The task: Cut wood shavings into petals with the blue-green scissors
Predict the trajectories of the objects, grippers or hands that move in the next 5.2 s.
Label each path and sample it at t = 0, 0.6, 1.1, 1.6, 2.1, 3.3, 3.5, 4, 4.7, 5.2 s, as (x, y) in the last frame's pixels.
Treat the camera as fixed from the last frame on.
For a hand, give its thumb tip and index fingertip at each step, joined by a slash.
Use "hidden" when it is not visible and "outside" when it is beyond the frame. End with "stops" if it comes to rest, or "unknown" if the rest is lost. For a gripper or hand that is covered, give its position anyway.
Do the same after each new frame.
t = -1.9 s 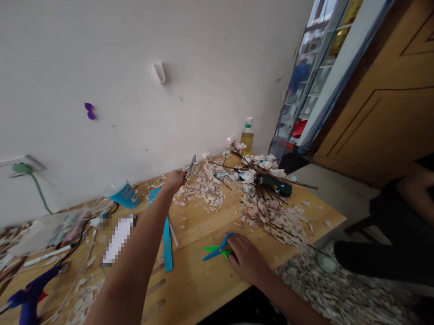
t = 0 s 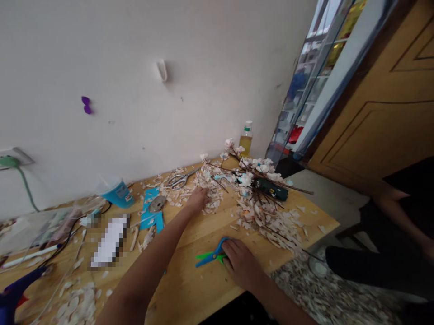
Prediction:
blue-green scissors: (214, 255) (217, 259) (203, 240) (207, 232) (206, 233) (203, 234) (205, 236) (237, 242) outside outside
pale wood shaving: hidden (181, 209) (184, 228) (183, 234) (183, 232) (190, 234) (189, 234) (192, 234) hidden hidden
left hand: (211, 200)/(212, 194) (182, 212)/(178, 201) (180, 229)/(181, 223) (183, 232)/(183, 230) (181, 230)/(182, 228) (193, 234)/(191, 231) (191, 233)/(190, 232) (195, 235)/(196, 235) (204, 318)/(202, 295) outside/(265, 322)
right hand: (228, 257)/(220, 250) (229, 259)/(221, 253) (210, 251)/(208, 239) (217, 240)/(215, 230) (216, 240)/(214, 232) (212, 240)/(213, 235) (214, 241)/(215, 237) (253, 251)/(248, 249) outside unknown

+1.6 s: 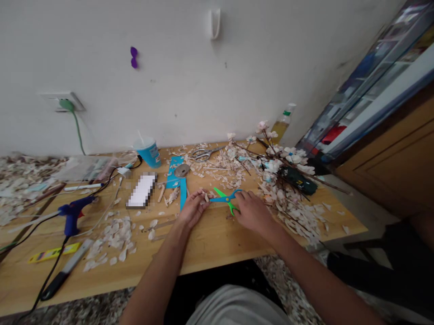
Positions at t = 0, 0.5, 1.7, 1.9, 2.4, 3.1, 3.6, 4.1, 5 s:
blue-green scissors: (227, 200) (226, 200) (222, 201) (223, 203) (254, 214) (251, 290) (268, 300) (284, 309) (262, 176)
pale wood shaving: (205, 196) (204, 195) (211, 197) (211, 197) (215, 197) hidden hidden hidden hidden
left hand: (207, 194)/(206, 193) (204, 192)/(203, 191) (215, 198)/(212, 196) (213, 197)/(211, 197) (219, 198)/(216, 199) (213, 263)/(211, 248) (271, 305)/(268, 278) (252, 293)/(236, 261) (241, 250)/(239, 241)
right hand: (236, 208)/(235, 200) (234, 208)/(233, 201) (230, 208)/(231, 204) (232, 209)/(232, 206) (269, 225)/(263, 222) (261, 307)/(251, 281) unknown

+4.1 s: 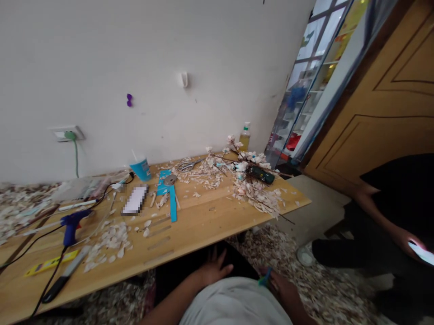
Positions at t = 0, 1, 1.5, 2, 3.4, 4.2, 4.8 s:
blue-green scissors: (264, 279) (232, 173) (261, 205) (265, 181) (221, 206) (225, 197) (197, 183)
left hand: (235, 266)/(223, 250) (224, 235)/(223, 230) unknown
right hand: (267, 282)/(258, 278) (243, 175)/(238, 174) (270, 210)/(265, 206) (266, 187)/(263, 179) (228, 201)/(218, 196) (227, 200)/(222, 189) (198, 189)/(198, 187)

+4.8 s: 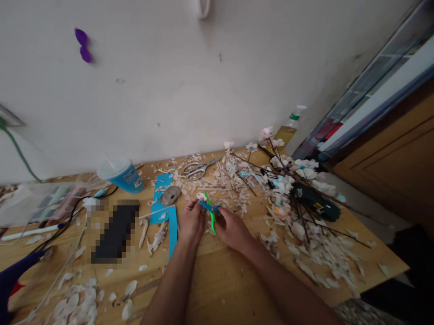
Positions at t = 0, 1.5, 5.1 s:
blue-green scissors: (212, 210) (216, 209) (230, 200)
left hand: (203, 200)/(200, 199) (203, 201)/(204, 200) (217, 169)/(215, 170)
right hand: (214, 223)/(214, 218) (222, 217)/(215, 213) (222, 204)/(224, 201)

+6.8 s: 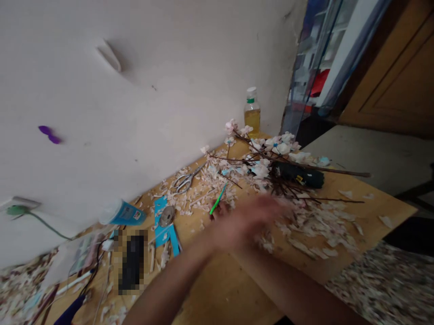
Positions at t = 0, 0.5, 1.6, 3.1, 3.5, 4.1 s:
blue-green scissors: (218, 201) (222, 206) (282, 272) (244, 295) (189, 228) (193, 212)
left hand: (242, 201)/(246, 196) (213, 205)/(218, 198) outside/(181, 315) outside/(136, 322) (187, 231)/(188, 219) (180, 272)/(176, 258)
right hand: (213, 205)/(208, 208) (215, 206)/(216, 202) (279, 282)/(263, 256) (249, 284)/(229, 278) (223, 287)/(207, 281) (235, 282)/(217, 288)

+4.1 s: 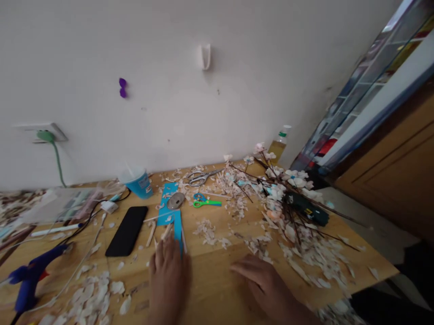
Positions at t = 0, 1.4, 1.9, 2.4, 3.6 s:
long blue strip: (178, 230) (249, 304) (250, 277) (244, 286) (244, 286)
dark blue glue gun: (33, 274) hidden (7, 272) (48, 299) (119, 269)
right hand: (245, 271)/(227, 271) outside/(237, 308) (259, 297)/(236, 289) (230, 312)/(217, 282) outside

